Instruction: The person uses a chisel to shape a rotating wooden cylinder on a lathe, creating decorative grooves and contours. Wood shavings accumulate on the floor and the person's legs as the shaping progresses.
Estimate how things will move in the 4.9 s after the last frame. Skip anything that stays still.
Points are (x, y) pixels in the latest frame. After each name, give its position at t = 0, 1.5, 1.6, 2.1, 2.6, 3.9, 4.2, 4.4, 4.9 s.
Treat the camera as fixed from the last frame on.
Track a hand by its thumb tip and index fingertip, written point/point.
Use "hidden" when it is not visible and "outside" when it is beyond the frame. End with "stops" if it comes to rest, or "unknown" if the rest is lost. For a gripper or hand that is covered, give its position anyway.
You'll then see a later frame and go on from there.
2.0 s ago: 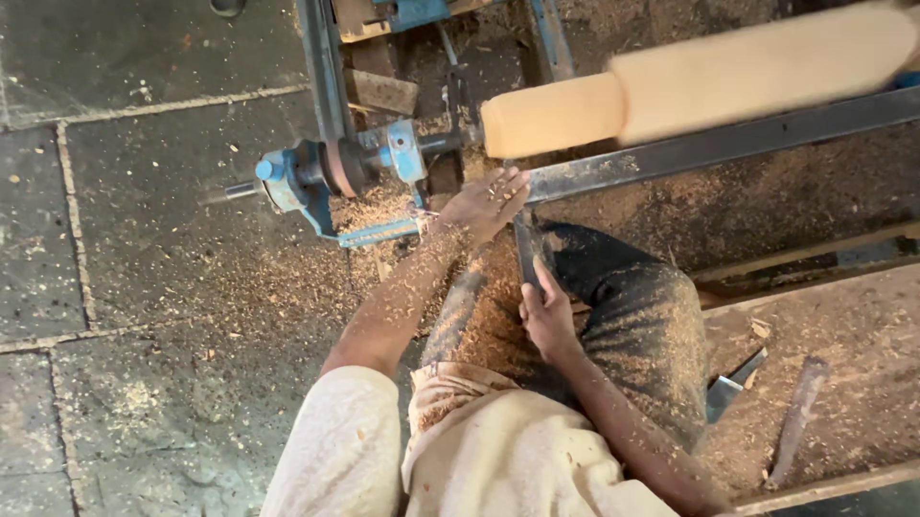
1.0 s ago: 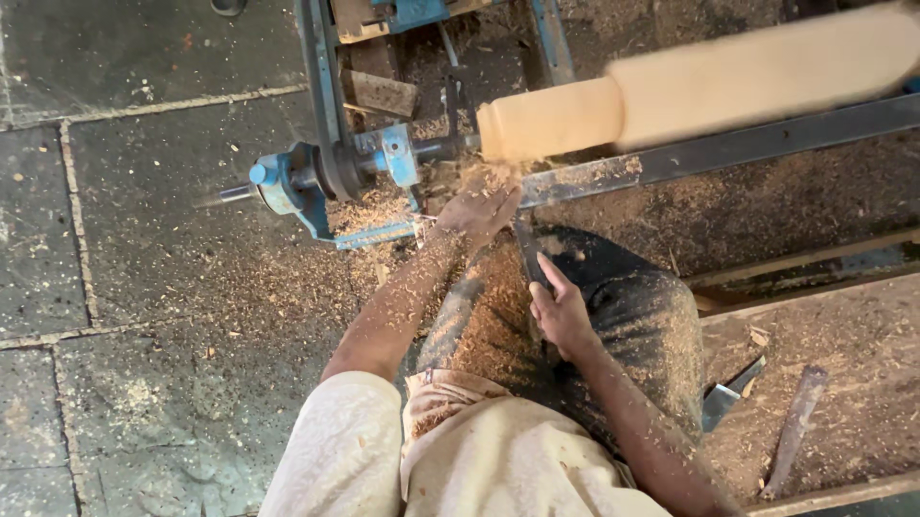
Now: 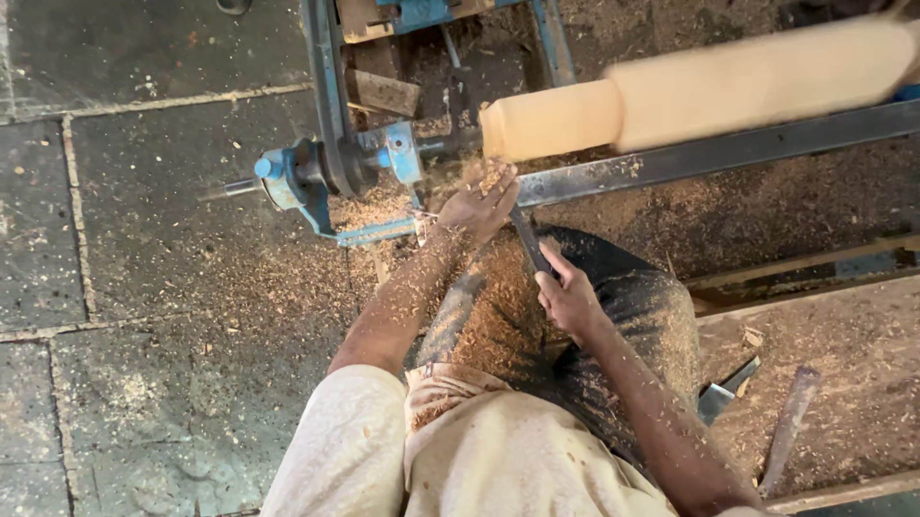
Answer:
left hand: (511, 209)/(510, 184) (521, 221)/(533, 197) (526, 216)/(537, 195) (493, 196)/(515, 185) (493, 193)/(514, 177) (459, 207)/(453, 224) (512, 233)/(527, 224) (509, 208)/(519, 191) (511, 209)/(523, 190)
right hand: (534, 275)/(535, 242) (535, 290)/(541, 259) (536, 294)/(542, 266) (537, 288)/(542, 260) (538, 293)/(544, 263) (541, 286)/(546, 254) stops

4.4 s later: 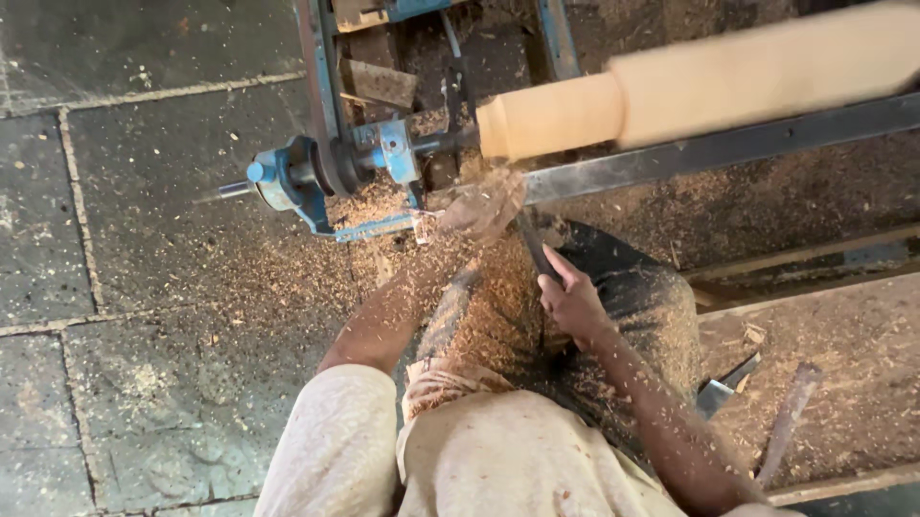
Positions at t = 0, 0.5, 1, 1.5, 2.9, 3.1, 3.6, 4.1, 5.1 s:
long dark metal chisel: (532, 240) (530, 235) (531, 232) (520, 248) (524, 240) (528, 239) (526, 238) (527, 236) (584, 250)
left hand: (508, 198)/(517, 182) (508, 200)/(520, 181) (497, 198)/(511, 179) (495, 216)/(516, 193) (504, 206)/(517, 181) (497, 211)/(512, 183) (497, 203)/(512, 178) (490, 215)/(505, 182) (385, 300)/(352, 260)
right hand: (540, 279)/(544, 245) (541, 277)/(544, 242) (545, 272)/(546, 237) (519, 286)/(528, 255) (530, 281)/(532, 247) (534, 275)/(536, 243) (534, 273)/(533, 238) (540, 271)/(538, 238) (565, 297)/(574, 267)

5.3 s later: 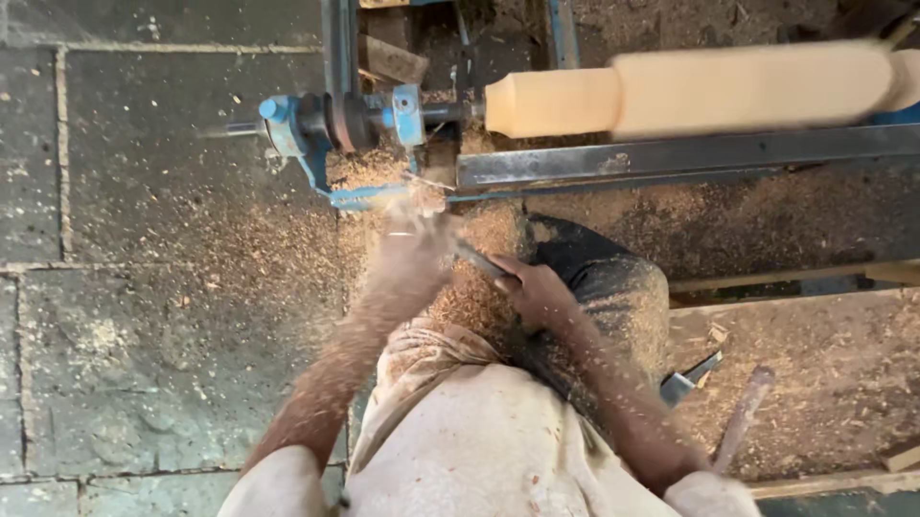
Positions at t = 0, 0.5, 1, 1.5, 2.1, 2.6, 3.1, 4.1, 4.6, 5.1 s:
long dark metal chisel: (474, 257) (541, 197) (527, 216) (528, 212) stops
left hand: (457, 275)/(448, 217) (541, 217)/(533, 228) (513, 184)/(537, 160) (513, 179)/(534, 155) (512, 180)/(534, 158) (515, 178)/(534, 155) (502, 178)/(529, 154) (511, 175)/(538, 152) stops
right hand: (502, 273)/(496, 250) (531, 256)/(526, 250) (532, 258)/(534, 236) (529, 256)/(536, 232) (523, 253)/(534, 228) (525, 254)/(535, 227) (531, 249)/(539, 221) stops

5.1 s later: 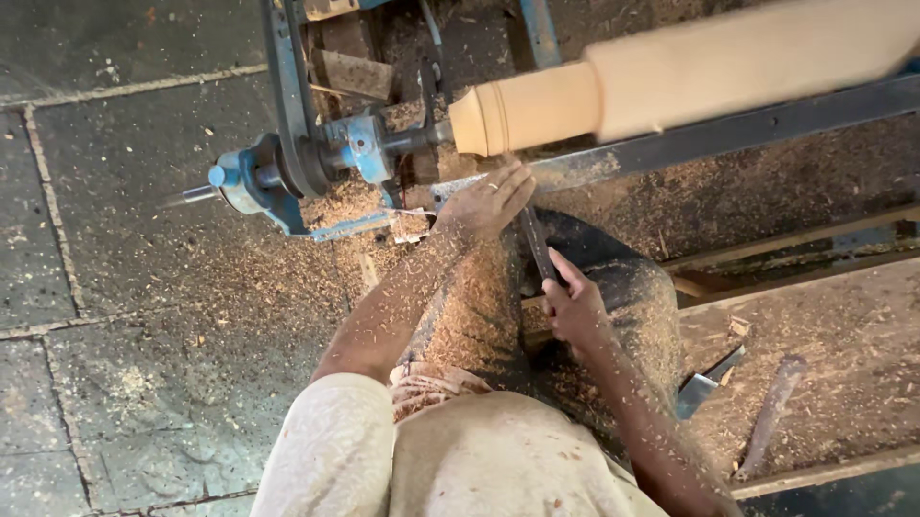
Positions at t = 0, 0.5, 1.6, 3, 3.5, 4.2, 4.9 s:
right hand: (543, 285)/(547, 251) (539, 283)/(542, 250) (533, 283)/(541, 250) (526, 288)/(532, 258) (549, 276)/(552, 243) (563, 268)/(562, 233) (527, 279)/(534, 248)

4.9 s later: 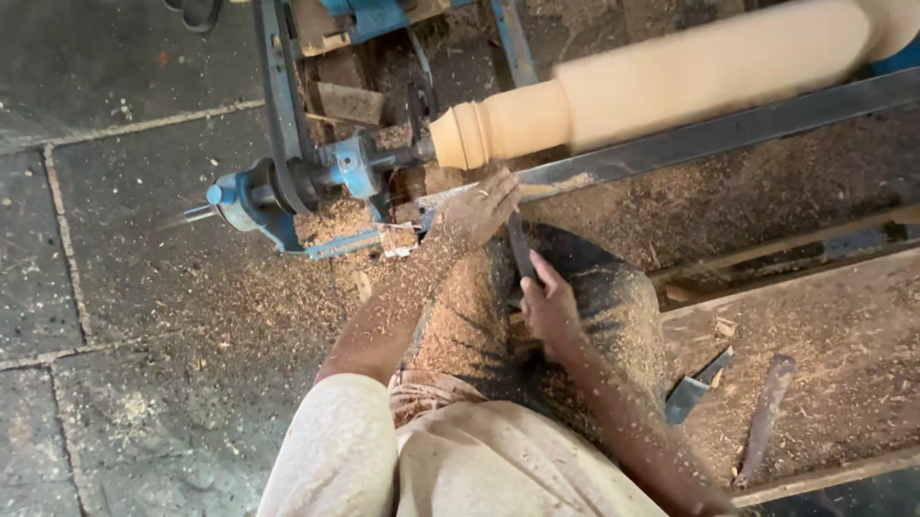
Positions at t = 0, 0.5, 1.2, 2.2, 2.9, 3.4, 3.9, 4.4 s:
long dark metal chisel: (519, 247) (520, 245) (553, 242) (569, 239) (574, 236) (564, 242) (565, 236) (577, 231)
left hand: (499, 216)/(518, 189) (499, 211)/(520, 188) (518, 208)/(549, 185) (544, 205)/(571, 180) stops
right hand: (522, 285)/(528, 256) (524, 284)/(529, 254) (569, 282)/(570, 252) (572, 279)/(578, 250) (584, 276)/(589, 244) (571, 277)/(576, 249) (567, 280)/(574, 250) (587, 271)/(590, 238)

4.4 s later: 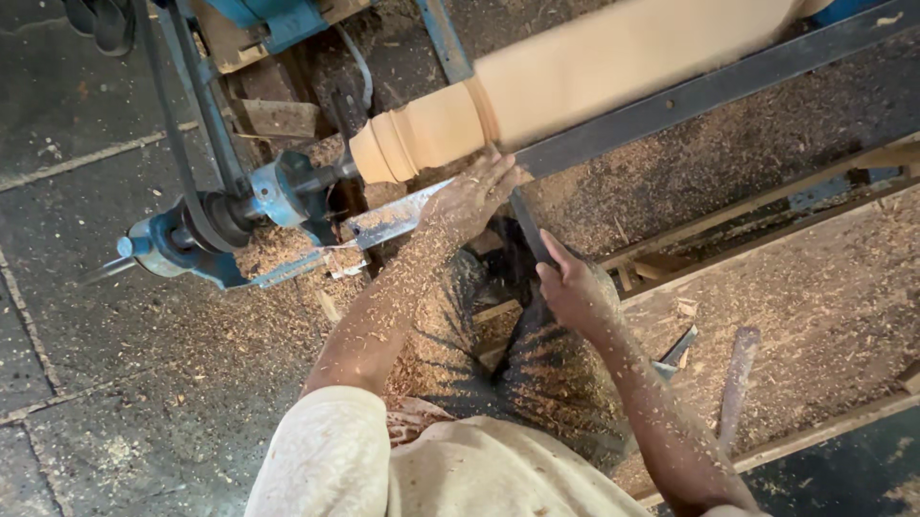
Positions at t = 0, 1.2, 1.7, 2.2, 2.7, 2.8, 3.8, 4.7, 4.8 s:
long dark metal chisel: (528, 225) (521, 224) (517, 222) (521, 222) (509, 225) (508, 229) (512, 217) (487, 216) (510, 218)
left hand: (491, 197)/(512, 170) (489, 192)/(505, 163) (489, 187)/(503, 161) (487, 187)/(503, 160) (489, 183)/(502, 160) (490, 183)/(504, 162) (489, 181)/(500, 150) (512, 251)/(500, 255) (506, 249)/(487, 228)
right hand: (540, 269)/(542, 232) (537, 268)/(537, 237) (524, 263)/(529, 234) (535, 267)/(539, 235) (516, 263)/(518, 233) (514, 263)/(518, 233) (519, 254)/(517, 222) (511, 290)/(518, 272) (524, 280)/(524, 288)

